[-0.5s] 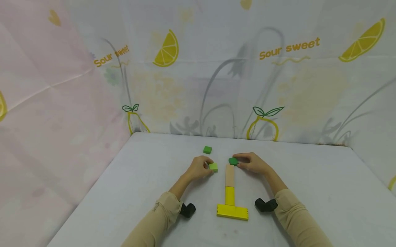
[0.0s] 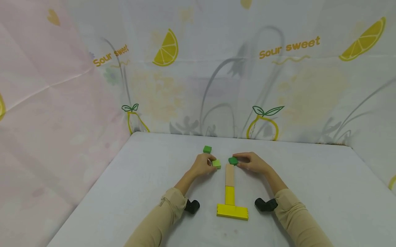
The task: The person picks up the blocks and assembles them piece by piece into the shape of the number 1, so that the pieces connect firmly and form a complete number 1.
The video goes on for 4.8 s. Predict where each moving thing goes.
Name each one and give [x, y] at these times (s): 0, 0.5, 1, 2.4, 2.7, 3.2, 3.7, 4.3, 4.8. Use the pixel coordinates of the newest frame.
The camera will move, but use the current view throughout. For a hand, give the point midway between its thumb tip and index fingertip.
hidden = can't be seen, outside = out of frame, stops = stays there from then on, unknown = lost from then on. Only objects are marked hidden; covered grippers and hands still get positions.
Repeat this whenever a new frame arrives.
light green square block: [217, 164] [220, 162] [223, 160] stops

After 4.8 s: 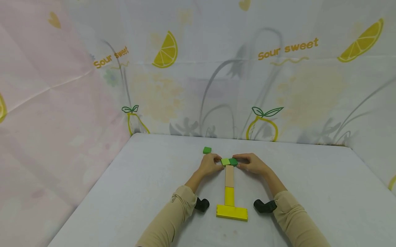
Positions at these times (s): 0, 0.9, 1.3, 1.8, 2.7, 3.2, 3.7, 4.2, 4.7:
left hand: [219, 164] [220, 164] [220, 164] [220, 164] [211, 156] [205, 150] stops

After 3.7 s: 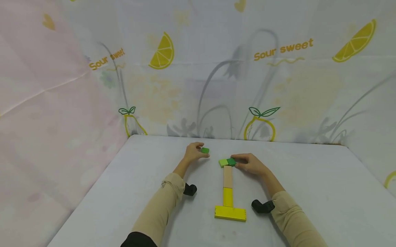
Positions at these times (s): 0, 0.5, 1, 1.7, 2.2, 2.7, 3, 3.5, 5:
medium green square block: [205, 151] [205, 151] [205, 151] [206, 152] [207, 154] [208, 157] [210, 158] [211, 159] [215, 163]
left hand: [203, 150] [205, 151] [202, 151] [202, 152] [202, 154] [204, 157] [206, 158] [207, 160] [211, 164]

